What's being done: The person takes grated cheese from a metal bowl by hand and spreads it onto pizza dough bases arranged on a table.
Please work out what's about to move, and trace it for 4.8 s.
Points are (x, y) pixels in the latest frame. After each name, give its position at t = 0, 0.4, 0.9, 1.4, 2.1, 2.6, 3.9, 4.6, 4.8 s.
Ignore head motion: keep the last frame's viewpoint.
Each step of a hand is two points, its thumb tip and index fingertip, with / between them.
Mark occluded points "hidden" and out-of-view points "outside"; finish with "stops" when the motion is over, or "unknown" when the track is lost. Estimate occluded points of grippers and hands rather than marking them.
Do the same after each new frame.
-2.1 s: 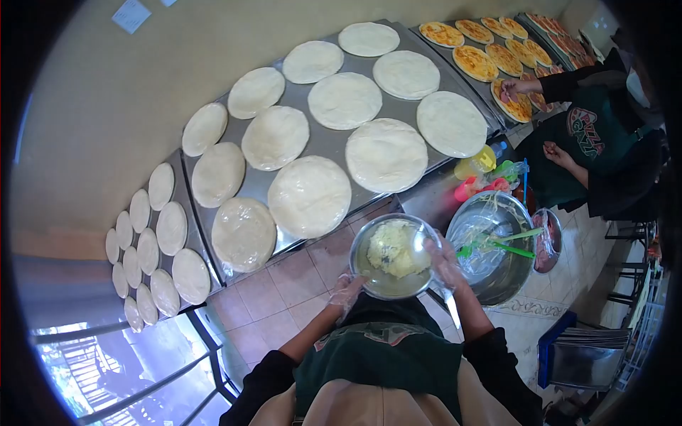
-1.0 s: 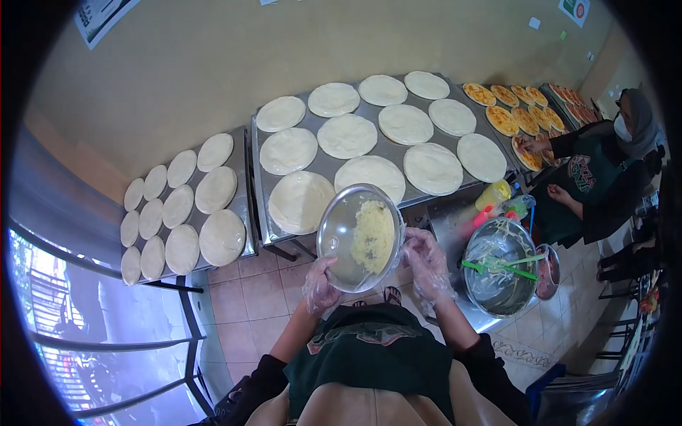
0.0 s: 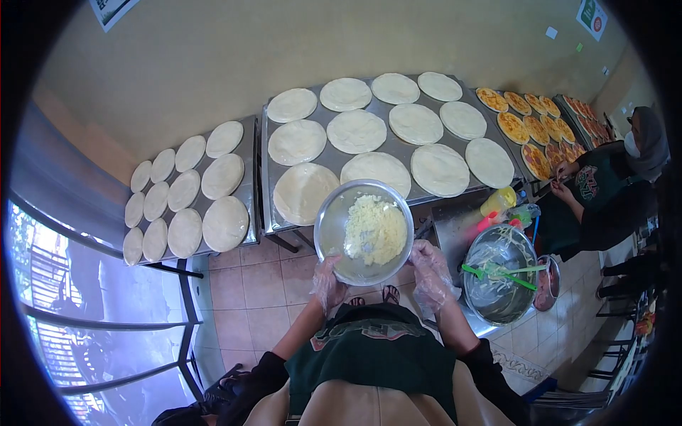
metal bowl of grated cheese: (363, 232) (361, 230) (360, 231) (373, 254) (379, 236) (377, 231) (413, 126) (394, 121) (393, 119)
clear plastic wrap: (363, 230) (362, 228) (359, 228) (365, 236) (367, 219) (362, 214) (400, 115) (380, 111) (380, 109)
left hand: (339, 256)/(346, 249) (338, 254)/(346, 248) (341, 264)/(339, 253) (342, 264)/(351, 267) (343, 245)/(354, 255) (342, 238)/(351, 242) (399, 132)/(397, 136) (376, 127)/(378, 133) (377, 127)/(378, 131)
right hand: (410, 253)/(408, 246) (400, 261)/(402, 256) (413, 252)/(417, 247) (421, 223)/(420, 214) (380, 252)/(379, 241) (389, 245)/(385, 238) (503, 140)/(500, 138) (482, 143)/(481, 143) (484, 150)/(482, 150)

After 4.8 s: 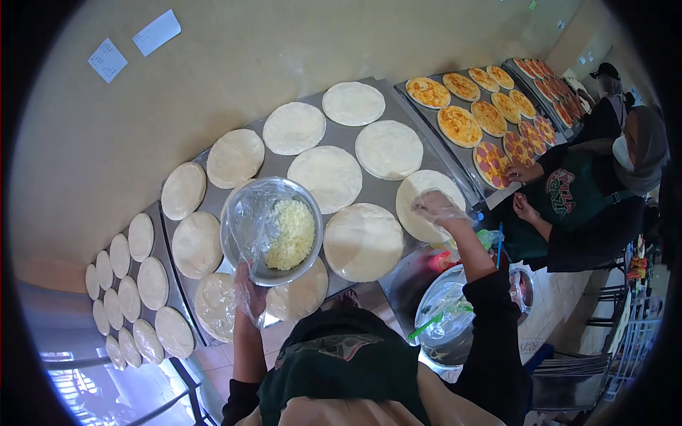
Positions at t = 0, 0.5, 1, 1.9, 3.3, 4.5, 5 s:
metal bowl of grated cheese: (272, 231) (282, 227) (282, 228) (286, 225) (330, 227) (344, 231) (335, 230)
clear plastic wrap: (250, 224) (260, 220) (259, 221) (263, 218) (309, 214) (325, 214) (314, 215)
left hand: (249, 261)/(257, 257) (265, 262)/(264, 250) (275, 266)/(265, 256) (275, 260)/(268, 251) (301, 247)/(311, 248) (319, 252)/(325, 249) (309, 253)/(315, 250)
right hand: (417, 211)/(415, 207) (453, 217)/(449, 214) (433, 200)/(432, 197) (457, 195)/(454, 194) (350, 237)/(350, 236) (373, 246)/(365, 241) (416, 205)/(408, 201)

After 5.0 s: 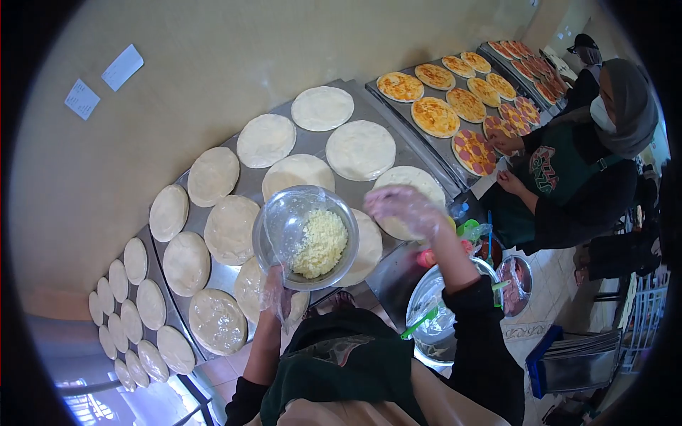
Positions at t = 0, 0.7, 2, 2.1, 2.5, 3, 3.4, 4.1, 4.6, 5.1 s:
metal bowl of grated cheese: (306, 237) (268, 238) (259, 235) (258, 237) (252, 242) (249, 246) (245, 248) (228, 258) (225, 260) (232, 260)
clear plastic wrap: (283, 226) (245, 233) (236, 231) (235, 233) (229, 238) (226, 243) (222, 246) (207, 256) stops
left hand: (281, 263)/(290, 259) (246, 269)/(257, 263) (252, 272)/(247, 262) (237, 268)/(246, 261) (232, 273)/(242, 267) (229, 278)/(240, 271) (227, 279)/(236, 271) (214, 289)/(221, 283) (213, 292)/(219, 285) (217, 290)/(227, 283)
right hand: (379, 206)/(371, 202) (420, 182)/(419, 181) (441, 212)/(440, 211) (440, 214)/(439, 211) (440, 216)/(438, 213) (430, 222)/(429, 219) (416, 224)/(414, 223) (386, 204)/(382, 200) (384, 181)/(383, 179) (301, 234)/(300, 229)

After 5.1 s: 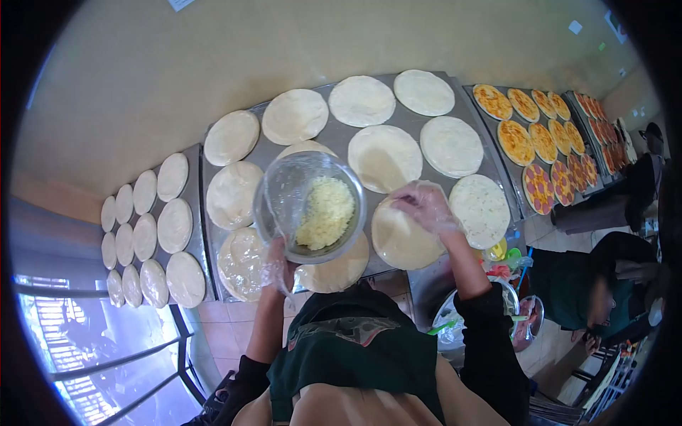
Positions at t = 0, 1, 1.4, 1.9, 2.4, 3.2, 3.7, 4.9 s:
metal bowl of grated cheese: (309, 208) (313, 226) (295, 222) (278, 226) (276, 226) (285, 222) (288, 219) (293, 216)
clear plastic wrap: (286, 196) (293, 209) (272, 210) (256, 217) (254, 218) (263, 214) (266, 212) (271, 209)
left hand: (282, 236)/(292, 231) (288, 252)/(297, 250) (268, 247)/(280, 244) (255, 252)/(265, 249) (252, 252)/(263, 249) (258, 249)/(269, 244) (261, 244)/(273, 241) (266, 242)/(276, 237)
right hand: (400, 206)/(399, 201) (367, 219)/(358, 211) (419, 196)/(416, 194) (393, 207)/(391, 204) (382, 231)/(379, 227) (403, 257)/(400, 255) (428, 257)/(422, 252) (443, 208)/(441, 205)

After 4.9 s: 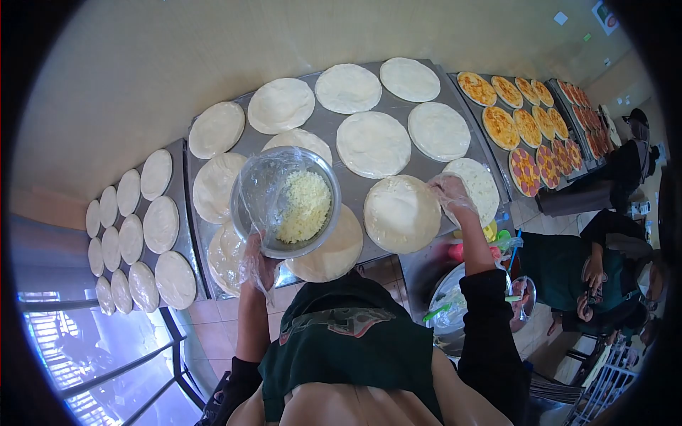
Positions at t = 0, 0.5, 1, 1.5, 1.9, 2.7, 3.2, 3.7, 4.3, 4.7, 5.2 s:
metal bowl of grated cheese: (286, 202) (289, 202) (306, 205) (313, 204) (344, 208) (307, 203) (288, 203) (284, 207) (281, 210) stops
clear plastic wrap: (262, 196) (266, 194) (283, 195) (292, 190) (331, 192) (286, 191) (266, 192) (260, 197) (258, 201) stops
left hand: (259, 230)/(268, 225) (261, 230)/(272, 225) (280, 241)/(282, 226) (281, 229)/(290, 218) (303, 223)/(313, 215) (275, 229)/(284, 223) (259, 230)/(270, 227) (256, 236)/(265, 231) (256, 239)/(265, 234) stops
right hand: (435, 190)/(432, 187) (441, 223)/(441, 219) (417, 218)/(413, 215) (401, 215)/(404, 216) (344, 239)/(343, 235) (421, 205)/(415, 200) (400, 218)/(396, 216) (395, 198)/(393, 195) (414, 194)/(413, 190) (415, 193)/(414, 190) (420, 192)/(418, 188)

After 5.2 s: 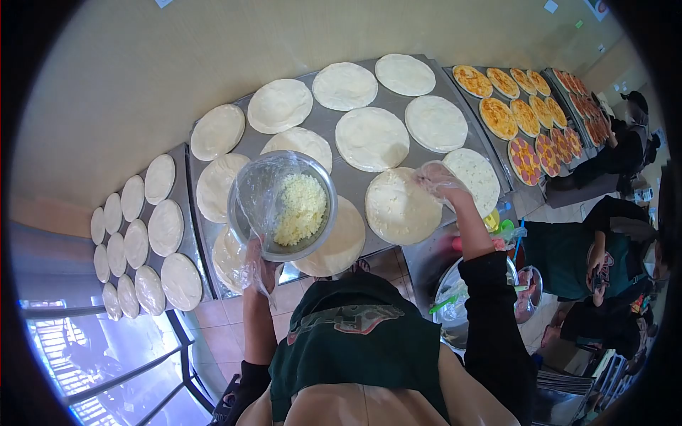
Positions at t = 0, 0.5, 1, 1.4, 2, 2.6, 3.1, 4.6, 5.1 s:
metal bowl of grated cheese: (282, 206) (283, 204) (280, 203) (275, 204) (279, 197) (274, 200) (280, 202) (316, 167) (320, 157)
clear plastic wrap: (259, 198) (259, 197) (257, 195) (253, 197) (258, 188) (253, 189) (258, 191) (296, 156) (302, 146)
left hand: (257, 237)/(267, 232) (258, 233)/(268, 228) (256, 233)/(264, 228) (251, 233)/(260, 228) (252, 223)/(262, 221) (246, 225)/(257, 221) (249, 228)/(261, 224) (292, 190)/(295, 191) (299, 174)/(299, 176)
right hand: (420, 182)/(418, 179) (432, 189)/(428, 185) (395, 186)/(391, 182) (402, 193)/(400, 191) (421, 236)/(419, 232) (439, 229)/(437, 223) (430, 224)/(429, 218) (434, 179)/(431, 176) (450, 133)/(446, 131)

